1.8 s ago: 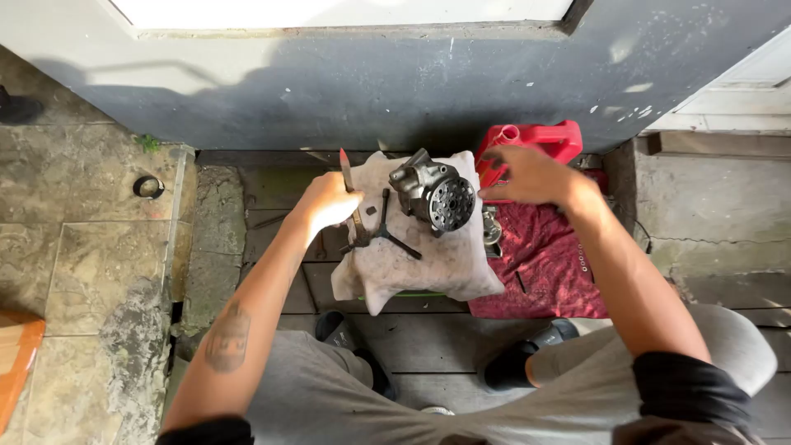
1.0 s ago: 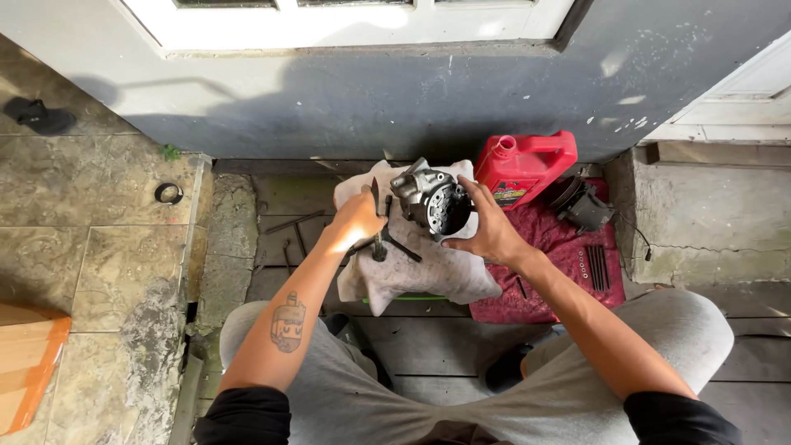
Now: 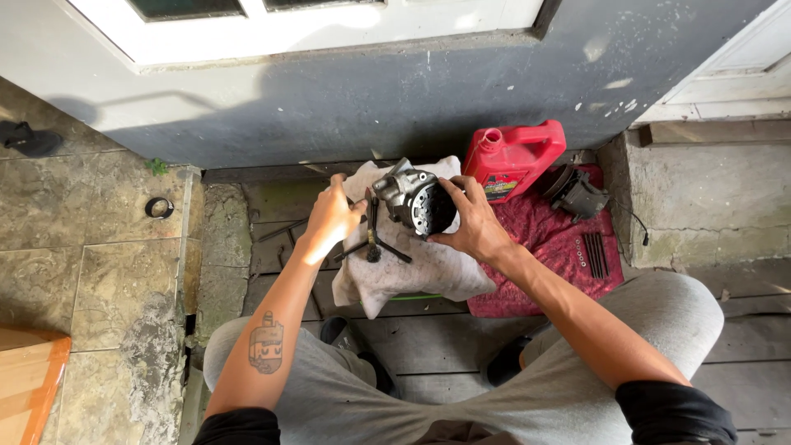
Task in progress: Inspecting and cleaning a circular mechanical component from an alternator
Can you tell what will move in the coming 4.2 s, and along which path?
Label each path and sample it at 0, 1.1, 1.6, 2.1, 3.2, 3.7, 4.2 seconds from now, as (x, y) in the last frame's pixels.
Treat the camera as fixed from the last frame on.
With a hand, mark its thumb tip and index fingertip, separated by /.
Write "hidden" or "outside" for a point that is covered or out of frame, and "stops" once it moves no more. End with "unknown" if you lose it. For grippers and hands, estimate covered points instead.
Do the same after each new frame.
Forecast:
round perforated metal plate: (435, 209) (433, 206) (459, 180) (468, 179) (466, 172) (459, 180) (450, 187)
small dark scraping piece: (361, 205) (352, 218) (342, 206) (331, 191) hidden hidden hidden
left hand: (361, 200)/(342, 181) (352, 227)/(353, 218) (348, 216)/(347, 212) (341, 198)/(340, 188) (426, 179)/(433, 159) (454, 189)/(458, 183) (467, 193)/(432, 125)
right hand: (433, 241)/(440, 177) (430, 239)/(442, 170) (511, 159)/(454, 161) (477, 196)/(467, 176) (473, 188)/(473, 162) (464, 192)/(460, 171) (461, 191)/(452, 171)

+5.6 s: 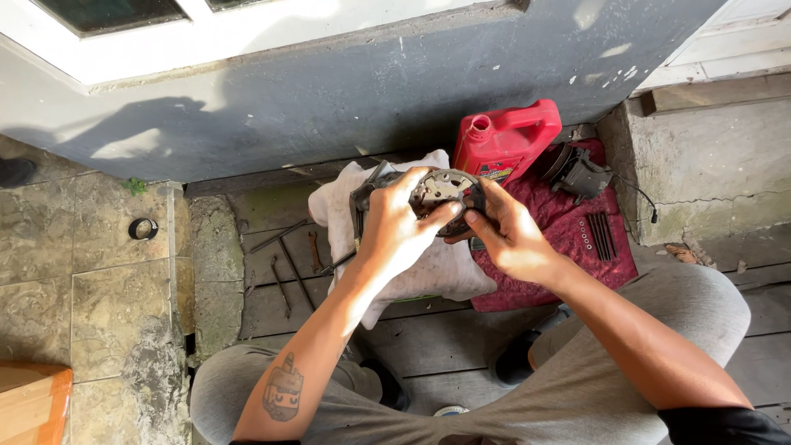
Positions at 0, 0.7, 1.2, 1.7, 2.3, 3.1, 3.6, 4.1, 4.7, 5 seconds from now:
round perforated metal plate: (446, 201) (445, 205) (449, 198) (443, 210) (456, 204) (461, 210) (463, 213) (465, 213) (459, 205) (454, 218)
left hand: (466, 200)/(431, 164) (434, 202)/(427, 170) (427, 205)/(414, 175) (427, 190)/(426, 205) (429, 190)/(429, 180) (431, 220)/(432, 193) (432, 211)/(427, 203) (430, 221)/(430, 203) (424, 195)/(422, 181) (424, 211)/(423, 202)
right hand: (457, 215)/(448, 176) (455, 213)/(441, 187) (458, 210)/(448, 197) (454, 213)/(442, 200) (456, 219)/(457, 179) (471, 208)/(471, 179) (473, 208)/(470, 178) (474, 211)/(471, 180) (461, 225)/(466, 165) (467, 232)/(459, 176)

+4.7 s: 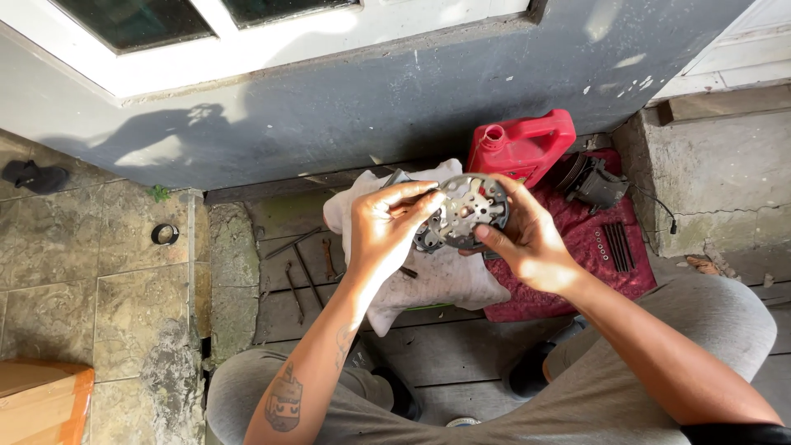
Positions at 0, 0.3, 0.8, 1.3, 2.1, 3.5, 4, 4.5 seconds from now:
round perforated metal plate: (471, 211) (465, 224) (471, 227) (474, 196) (469, 220) (481, 195) (478, 198) (476, 202)
left hand: (436, 201)/(435, 187) (436, 217)/(434, 208) (439, 225)/(440, 218) (438, 196)/(435, 192) (435, 215)/(434, 222) (432, 209)/(434, 191) (444, 204)/(438, 189) (446, 202)/(441, 190)
right hand: (473, 232)/(478, 172) (478, 238)/(471, 183) (483, 237)/(468, 189) (479, 225)/(480, 169) (481, 238)/(467, 208) (490, 208)/(495, 176) (487, 212)/(491, 179) (480, 216)/(486, 187)

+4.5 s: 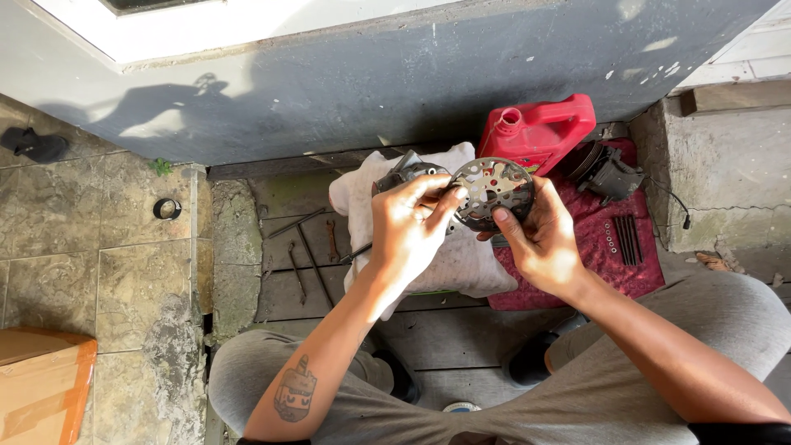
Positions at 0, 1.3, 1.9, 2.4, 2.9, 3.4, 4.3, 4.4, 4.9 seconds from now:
left hand: (461, 193)/(455, 180) (457, 194)/(453, 185) (453, 200)/(443, 162) (449, 208)/(454, 186) (432, 202)/(439, 167) (459, 203)/(444, 162) (456, 191)/(455, 174) (447, 190)/(449, 178) (456, 193)/(451, 187)

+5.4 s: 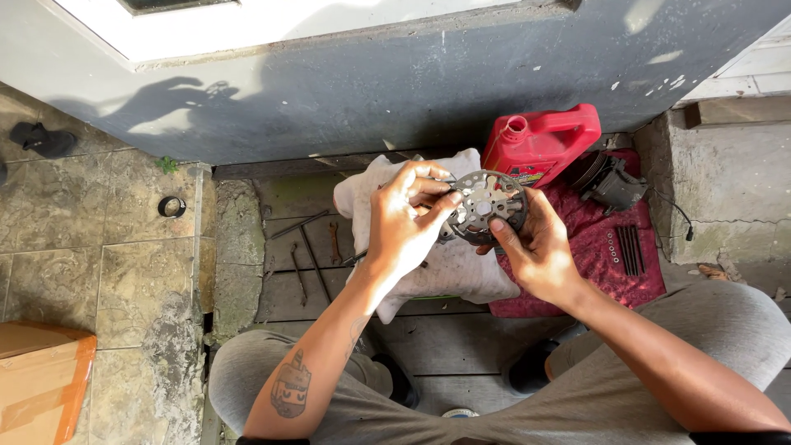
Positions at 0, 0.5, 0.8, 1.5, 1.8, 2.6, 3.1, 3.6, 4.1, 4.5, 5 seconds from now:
round perforated metal plate: (486, 208) (486, 202) (485, 213) (504, 199) (500, 205) (498, 211) stops
small dark scraping piece: (459, 188) (455, 186) (452, 185) (460, 196) (468, 197) stops
left hand: (458, 197)/(446, 175) (455, 186)/(458, 171) (454, 194)/(448, 171) (465, 206)/(454, 177) (468, 202)/(462, 190) (466, 201)/(436, 209) (471, 203)/(429, 206) (477, 207)/(438, 191) (478, 206)/(442, 196) (479, 207)/(444, 203) (474, 203)/(443, 204)

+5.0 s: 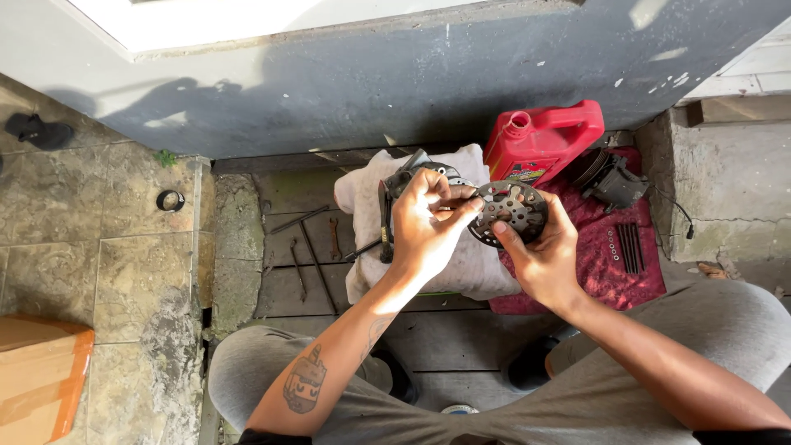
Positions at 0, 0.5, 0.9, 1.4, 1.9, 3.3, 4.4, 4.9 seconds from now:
small dark scraping piece: (478, 195) (483, 196) (485, 183) (454, 173) (463, 196) (472, 191) (480, 194) (486, 197)
left hand: (480, 200)/(449, 200) (493, 202)/(468, 183) (481, 203)/(492, 193) (450, 182)/(453, 168) (466, 198)/(471, 184) (473, 195)/(473, 192) (475, 196)/(473, 194) (484, 200)/(478, 198)

